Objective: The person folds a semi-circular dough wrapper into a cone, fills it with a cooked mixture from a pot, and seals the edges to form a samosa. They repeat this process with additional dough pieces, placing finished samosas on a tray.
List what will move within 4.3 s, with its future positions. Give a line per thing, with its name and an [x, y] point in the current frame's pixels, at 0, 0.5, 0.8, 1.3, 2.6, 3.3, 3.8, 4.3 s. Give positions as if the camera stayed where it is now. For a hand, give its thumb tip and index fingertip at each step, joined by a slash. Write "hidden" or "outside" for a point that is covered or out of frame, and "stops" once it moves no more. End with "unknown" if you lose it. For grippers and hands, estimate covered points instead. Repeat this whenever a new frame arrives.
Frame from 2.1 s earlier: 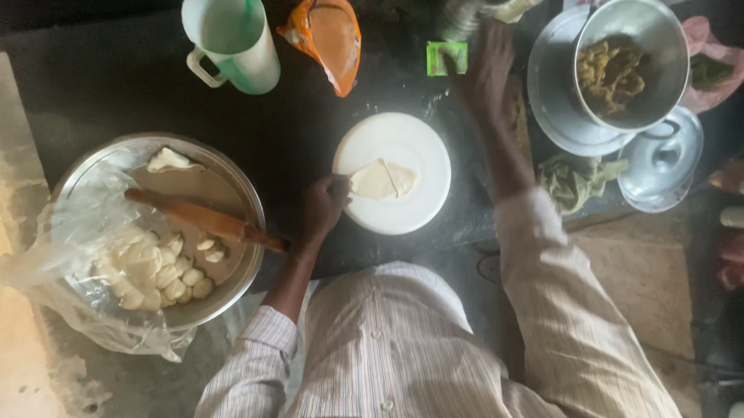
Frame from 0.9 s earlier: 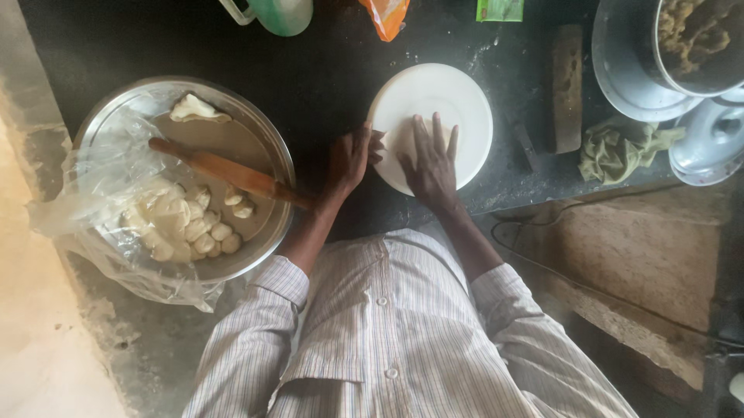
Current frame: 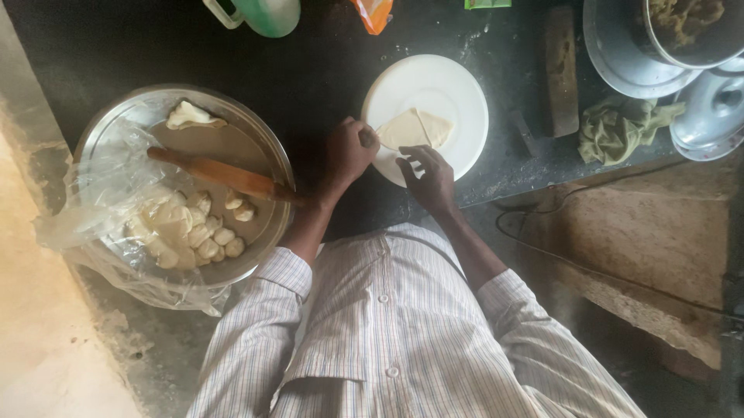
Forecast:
dough wrapper (samosa): [413, 131] [419, 127] [426, 128] [430, 125] [447, 126] [445, 131] [450, 128] [452, 127]
left hand: [376, 135]/[370, 136] [382, 135]/[377, 134] [396, 135]/[389, 134] [409, 108]/[413, 100] [451, 138]/[451, 100] [455, 157]/[452, 144] [456, 151]/[451, 152] [459, 147]/[454, 148]
right hand: [399, 160]/[401, 147] [405, 151]/[409, 138] [403, 153]/[413, 127] [433, 137]/[433, 128] [482, 171]/[483, 167] [507, 175]/[513, 162] [542, 179]/[545, 163] [623, 131]/[617, 121]

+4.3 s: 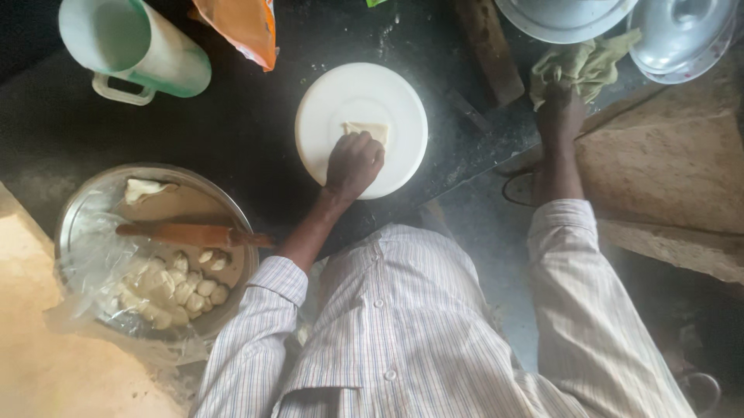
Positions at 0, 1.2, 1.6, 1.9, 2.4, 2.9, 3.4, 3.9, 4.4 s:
dough wrapper (samosa): [367, 134] [352, 135] [358, 151] [374, 175] [515, 119] [571, 50] outside outside outside
left hand: [380, 150]/[376, 153] [362, 157]/[361, 147] [334, 170]/[335, 137] [386, 217]/[411, 167] [524, 162]/[551, 77] [573, 108]/outside [644, 30]/outside outside outside
right hand: [549, 85]/[541, 75] [367, 126]/[361, 139] [360, 151]/[359, 140] [395, 198]/[376, 194] [539, 163]/[511, 148] [606, 115]/[597, 97] outside outside outside

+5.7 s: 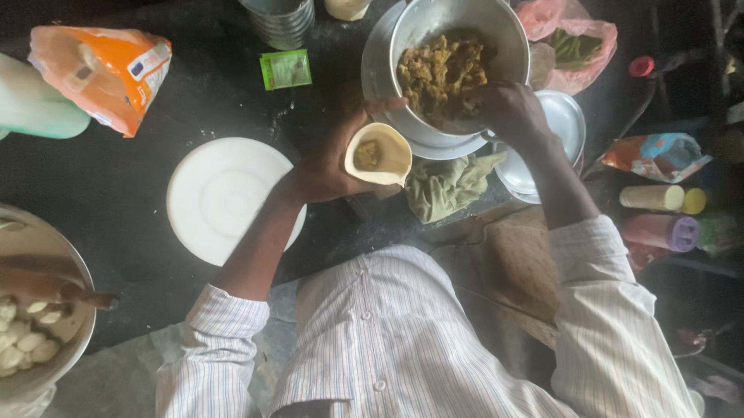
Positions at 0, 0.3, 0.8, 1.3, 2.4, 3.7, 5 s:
dough wrapper (samosa): [379, 154] [385, 154] [385, 147] [368, 147] [236, 180] [152, 144] [183, 159]
left hand: [397, 192]/[401, 105] [400, 194]/[406, 107] [402, 184]/[403, 93] [389, 185]/[391, 92] [268, 210]/[235, 117] [198, 170]/[117, 76] [219, 211]/[155, 75]
right hand: [476, 111]/[469, 98] [471, 123]/[467, 109] [465, 112]/[458, 106] [384, 156]/[370, 150] [356, 4]/outside [228, 148]/[208, 126] [172, 226]/[149, 151]

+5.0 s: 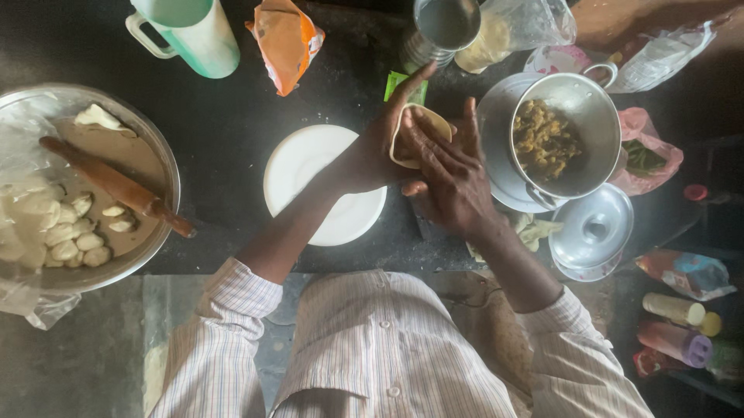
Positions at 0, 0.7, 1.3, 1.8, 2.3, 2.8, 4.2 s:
dough wrapper (samosa): [418, 136] [416, 159] [347, 185] [323, 190] [309, 189] [313, 182] [309, 183]
crumpled green cloth: [521, 233] [521, 233] [506, 239] [489, 240] stops
left hand: [434, 185]/[426, 70] [435, 201]/[421, 79] [364, 216]/[354, 118] [337, 221]/[331, 128] [314, 208]/[329, 144] [310, 201]/[326, 150] [310, 196]/[310, 191]
right hand: [407, 183]/[406, 121] [429, 201]/[433, 141] [495, 238]/[498, 230] [496, 211]/[502, 221] [368, 212]/[384, 188] [329, 186]/[328, 166] [331, 187]/[328, 183]

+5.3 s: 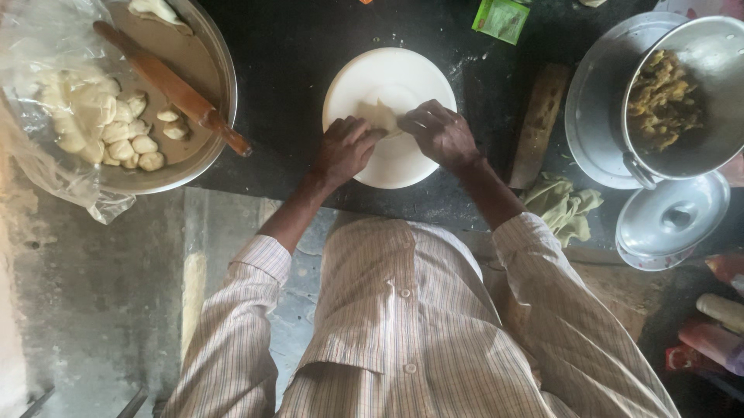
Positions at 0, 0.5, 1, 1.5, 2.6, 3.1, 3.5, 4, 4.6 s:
dough wrapper (samosa): [381, 117] [380, 116] [388, 126] [378, 124] [366, 112] [374, 114] [376, 114] [375, 111] [378, 107]
left hand: [375, 144]/[383, 134] [375, 151]/[381, 130] [386, 161]/[388, 138] [370, 160]/[377, 137] [354, 148]/[361, 125] [355, 147]/[362, 127] [372, 143]/[371, 128] [372, 129]/[371, 124] [370, 127]/[382, 120]
right hand: [411, 125]/[403, 123] [425, 130]/[408, 123] [419, 149]/[402, 141] [401, 149]/[384, 139] [407, 119]/[390, 113] [413, 125]/[412, 120] [397, 124]/[402, 125] [395, 124]/[401, 116] [412, 107]/[416, 106]

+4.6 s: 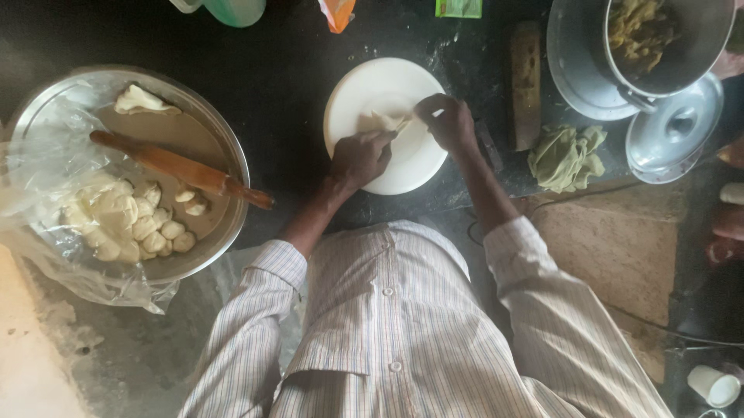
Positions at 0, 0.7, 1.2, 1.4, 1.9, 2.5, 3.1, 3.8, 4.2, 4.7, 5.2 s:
left hand: [387, 145]/[395, 134] [389, 149]/[394, 134] [383, 154]/[378, 145] [385, 153]/[378, 143] [380, 145]/[374, 142] [380, 140]/[367, 137] [378, 144]/[366, 116] [378, 138]/[366, 117] [376, 139]/[363, 132] [367, 144]/[360, 134] [366, 144]/[364, 136]
right hand: [416, 112]/[419, 109] [425, 119]/[413, 115] [397, 139]/[391, 139] [392, 142]/[386, 141] [388, 136]/[389, 132] [408, 148]/[388, 140] [427, 135]/[412, 123] [444, 104]/[446, 101] [445, 127]/[423, 117] [429, 139]/[413, 131] [412, 147]/[396, 143]

